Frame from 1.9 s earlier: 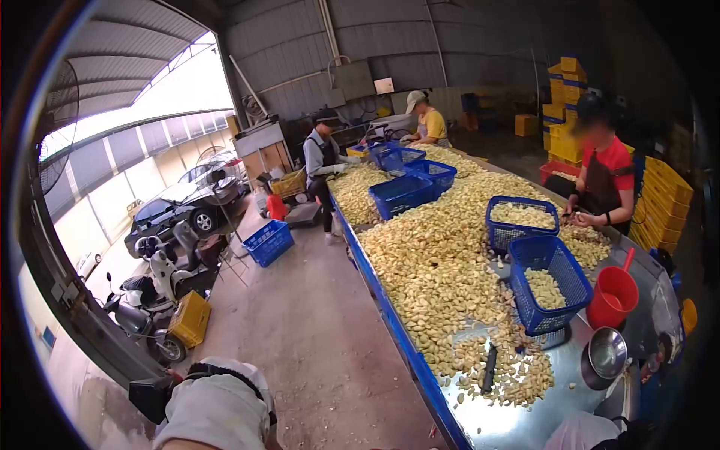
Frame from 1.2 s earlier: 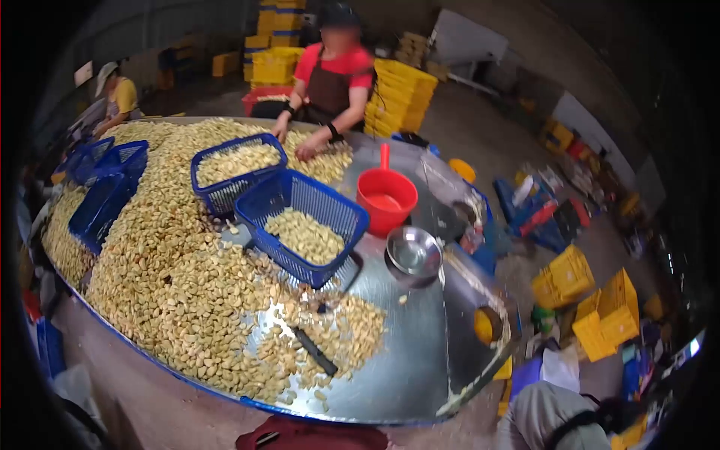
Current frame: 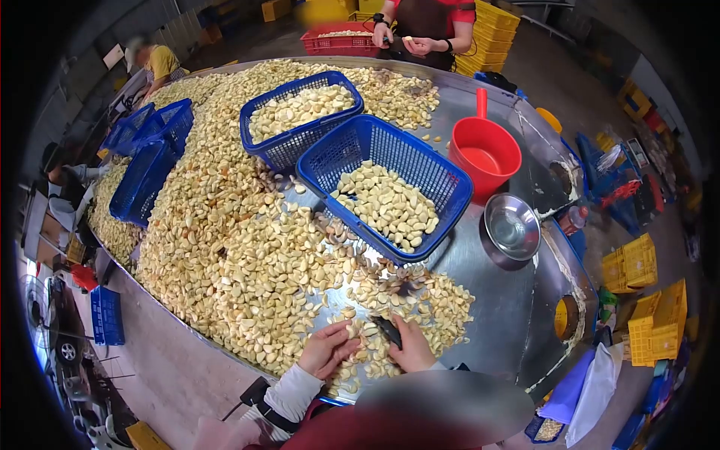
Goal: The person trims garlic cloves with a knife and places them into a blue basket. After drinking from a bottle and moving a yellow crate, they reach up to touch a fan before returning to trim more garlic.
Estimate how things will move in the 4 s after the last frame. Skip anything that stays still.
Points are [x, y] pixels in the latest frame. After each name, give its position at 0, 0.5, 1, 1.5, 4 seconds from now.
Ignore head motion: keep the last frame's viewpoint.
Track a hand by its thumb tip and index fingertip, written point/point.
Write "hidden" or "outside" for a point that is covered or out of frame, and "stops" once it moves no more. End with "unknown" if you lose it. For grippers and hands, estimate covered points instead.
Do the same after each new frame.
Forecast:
black-handled knife: [388, 331] [372, 355] [368, 360] [374, 365] hidden
garlic clove: [351, 328] [356, 343] [353, 355] [359, 350] hidden
left hand: [345, 333]/[351, 324] [349, 341]/[357, 334] [347, 349]/[358, 344] [355, 350]/[357, 344] [418, 357]/[424, 353]
right hand: [392, 346]/[394, 319] [371, 364]/[366, 334] [369, 368]/[361, 342] [374, 362]/[365, 347] [652, 353]/[651, 350]

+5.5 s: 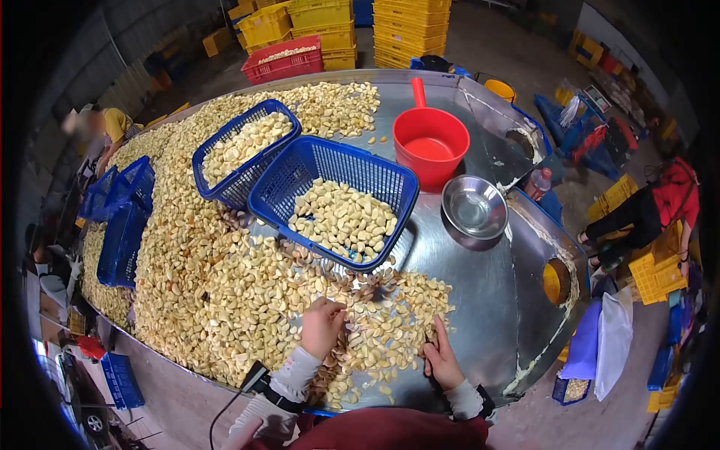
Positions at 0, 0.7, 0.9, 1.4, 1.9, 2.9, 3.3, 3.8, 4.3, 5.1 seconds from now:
black-handled knife: [434, 341] [415, 335] [415, 338] [418, 337] [413, 348] [434, 356] [463, 368] [460, 378] [440, 356] [434, 348]
garlic clove: hidden hidden hidden hidden [398, 324] [426, 342] [442, 348] [426, 347] [424, 340] hidden
left hand: [344, 310]/[344, 304] [362, 309]/[363, 305] [364, 307]/[367, 305] [377, 325]/[382, 315] [388, 324]/[395, 316] [415, 341]/[418, 331] [449, 359]/[449, 341] [420, 335]/[430, 328] [417, 335]/[421, 326] [346, 242]/[341, 224]
right hand: [424, 346]/[429, 322] [412, 339]/[410, 323] [410, 342]/[408, 326] [412, 340]/[412, 325] [405, 352]/[416, 319] [437, 354]/[434, 331] [458, 373]/[469, 342] [461, 351]/[454, 329] [443, 361]/[444, 332] [432, 351]/[431, 328]

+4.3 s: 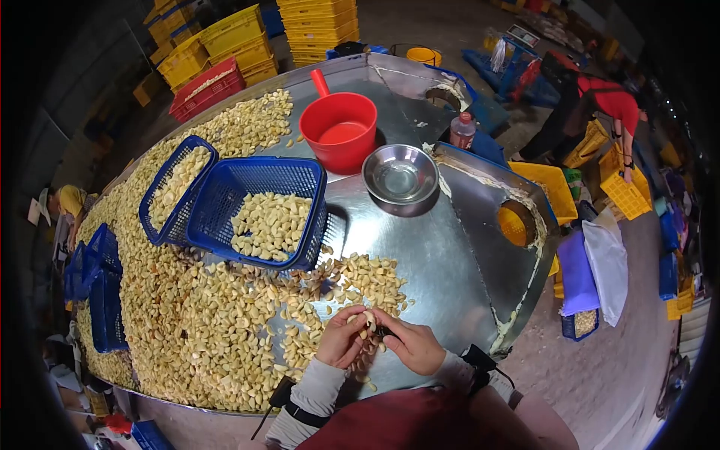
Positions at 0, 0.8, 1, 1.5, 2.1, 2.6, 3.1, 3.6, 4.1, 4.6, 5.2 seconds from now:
black-handled knife: [382, 333] [384, 326] [374, 325] [366, 326] [367, 327] [329, 332] [348, 335] [384, 304] [357, 341] [332, 348] [347, 346]
left hand: [360, 317]/[363, 307] [249, 246]/[240, 232] [327, 301]/[330, 295] [322, 328]/[321, 321] [319, 309]/[317, 297] [307, 327]/[312, 313] [309, 322]/[312, 310] [328, 331]/[328, 325] [319, 332]/[329, 327] [314, 334]/[324, 328] [302, 325]/[313, 320]
right hand: [388, 338]/[379, 308] [381, 329]/[377, 306] [374, 327]/[368, 305] [355, 330]/[357, 310] [357, 334]/[359, 317] [328, 340]/[320, 310] [338, 331]/[325, 309] [385, 320]/[379, 289] [360, 350]/[361, 334] [340, 354]/[329, 326] [345, 339]/[335, 318]

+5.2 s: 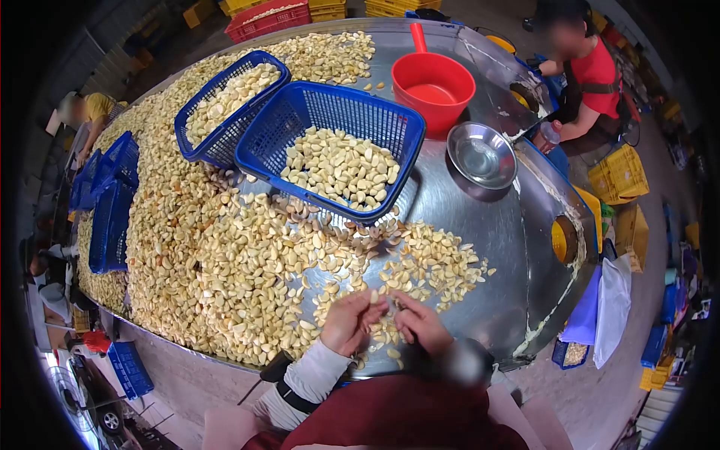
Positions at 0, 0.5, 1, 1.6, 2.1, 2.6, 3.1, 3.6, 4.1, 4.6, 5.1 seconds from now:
black-handled knife: [405, 321] [458, 301] [391, 325] [405, 344] [407, 321] [400, 321] [399, 318] [369, 331] [371, 327] [412, 313] [413, 308]
garlic clove: hidden hidden hidden hidden hidden hidden [354, 334] [358, 315] [360, 312] [329, 216] hidden
left hand: [361, 288]/[372, 285] [380, 328]/[379, 323] [378, 319]/[374, 298] [370, 326]/[370, 313] [350, 334]/[348, 330] [353, 335]/[353, 327] [357, 333]/[358, 330] [350, 320]/[358, 304] [357, 323]/[358, 298] [335, 231]/[334, 204] [378, 328]/[381, 322]
right hand: [405, 313]/[398, 288] [450, 306]/[453, 284] [393, 336]/[391, 304] [396, 333]/[378, 312] [405, 326]/[396, 301] [394, 326]/[387, 307] [395, 323]/[387, 305] [373, 343]/[369, 308] [376, 338]/[369, 305] [407, 301]/[396, 280] [414, 314]/[410, 290]

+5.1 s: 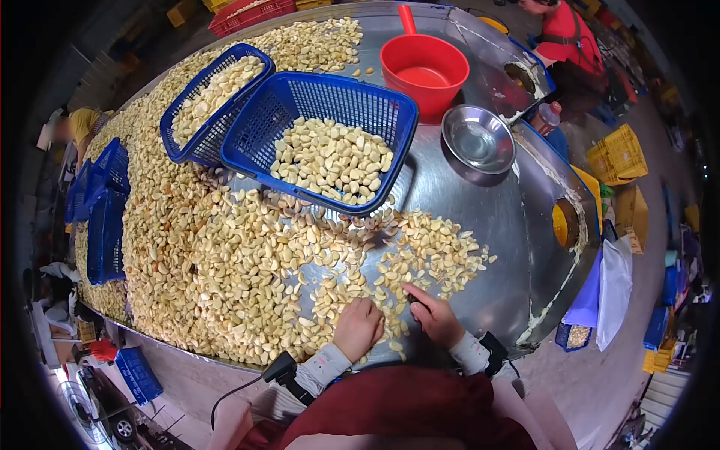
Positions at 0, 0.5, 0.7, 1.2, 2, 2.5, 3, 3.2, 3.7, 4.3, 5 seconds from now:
black-handled knife: [413, 301] [394, 323] [414, 324] [413, 312] [401, 323] [437, 301] [433, 298] [430, 301] [404, 311] [419, 300] [424, 314]
garlic clove: hidden [376, 313] [368, 314] [382, 321] [394, 318] hidden hidden hidden hidden hidden hidden
garlic clove: hidden hidden hidden hidden hidden hidden hidden hidden hidden [405, 297] [371, 301]
left hand: [378, 323]/[381, 316] [373, 320]/[373, 309] [376, 326]/[378, 317] [379, 319]/[387, 317] [379, 314]/[384, 309] [400, 339]/[400, 334] [378, 319]/[381, 307] [375, 333]/[381, 324] [329, 195]/[317, 173] [397, 300]/[403, 293] [374, 298]/[378, 290]
right hand: [415, 308]/[409, 283] [392, 331]/[384, 297] [406, 314]/[397, 293] [411, 322]/[403, 295] [404, 322]/[391, 301] [436, 299]/[432, 278] [431, 301]/[425, 283] [426, 304]/[418, 290] [402, 323]/[404, 295] [408, 312]/[414, 281] [420, 300]/[408, 278]

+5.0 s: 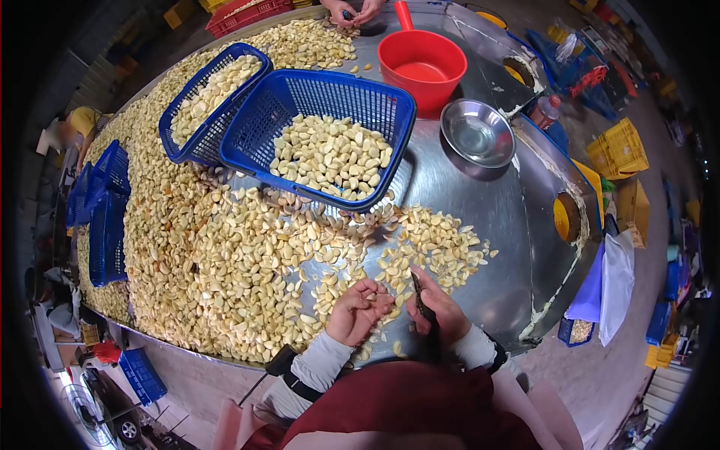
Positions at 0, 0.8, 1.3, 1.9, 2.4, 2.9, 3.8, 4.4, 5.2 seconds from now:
black-handled knife: [425, 309] [432, 289] [408, 308] [409, 305] [429, 311] [448, 291] [479, 255] [464, 270] [476, 239]
garlic clove: hidden hidden [387, 295] [394, 291] [392, 253] hidden hidden hidden hidden
garlic clove: hidden hidden hidden hidden hidden hidden [464, 237] [453, 262] hidden
left hand: [374, 293]/[379, 286] [395, 328]/[394, 324] [387, 298]/[390, 291] [385, 294]/[384, 285] [379, 256]/[376, 245] [398, 264]/[398, 237] [459, 236]/[462, 231] [449, 266]/[450, 253] [417, 278]/[421, 255]
right hand: [421, 296]/[408, 274] [427, 292]/[422, 274] [407, 316]/[401, 287] [405, 316]/[398, 287] [418, 302]/[408, 279] [457, 262]/[463, 230] [478, 262]/[483, 233] [463, 277]/[466, 247] [472, 258]/[482, 227]

